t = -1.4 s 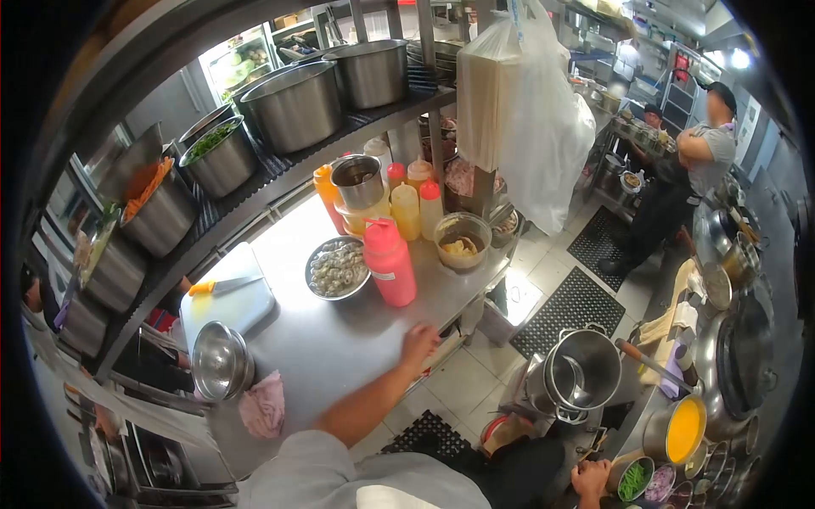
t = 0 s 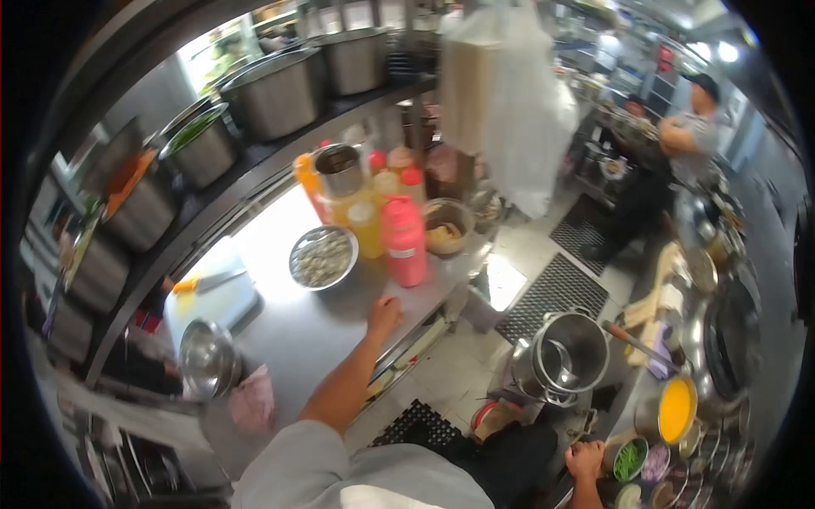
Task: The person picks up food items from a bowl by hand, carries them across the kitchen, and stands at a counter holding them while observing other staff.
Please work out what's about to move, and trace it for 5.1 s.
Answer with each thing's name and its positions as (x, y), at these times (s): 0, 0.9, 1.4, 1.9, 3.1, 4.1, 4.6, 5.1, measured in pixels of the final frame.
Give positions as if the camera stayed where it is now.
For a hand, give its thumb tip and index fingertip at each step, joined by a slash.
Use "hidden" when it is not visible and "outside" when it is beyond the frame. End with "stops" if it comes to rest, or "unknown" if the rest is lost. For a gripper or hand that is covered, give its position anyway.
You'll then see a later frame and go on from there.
left hand: (397, 297)/(400, 298) (401, 297)/(401, 302) (398, 294)/(399, 300) (400, 297)/(401, 302) (348, 269)/(349, 271) (393, 319)/(393, 322) (446, 444)/(442, 448) (342, 483)/(341, 481)
right hand: (571, 445)/(578, 445) (573, 448)/(580, 450) (570, 447)/(577, 446) (570, 447)/(577, 448) (576, 447)/(583, 449) (573, 449)/(580, 451) (573, 450)/(580, 449) (491, 453)/(496, 450)

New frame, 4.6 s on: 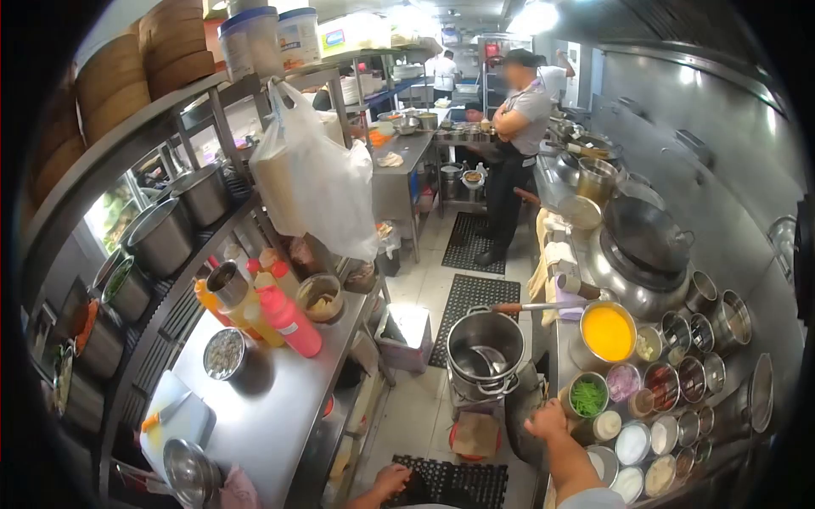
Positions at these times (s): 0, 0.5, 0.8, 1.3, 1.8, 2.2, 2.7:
left hand: (408, 467)/(408, 471) outside outside outside outside outside outside
right hand: (527, 419)/(537, 415) (459, 459)/(464, 455) outside outside outside (439, 492)/(440, 489) (459, 499)/(464, 497)

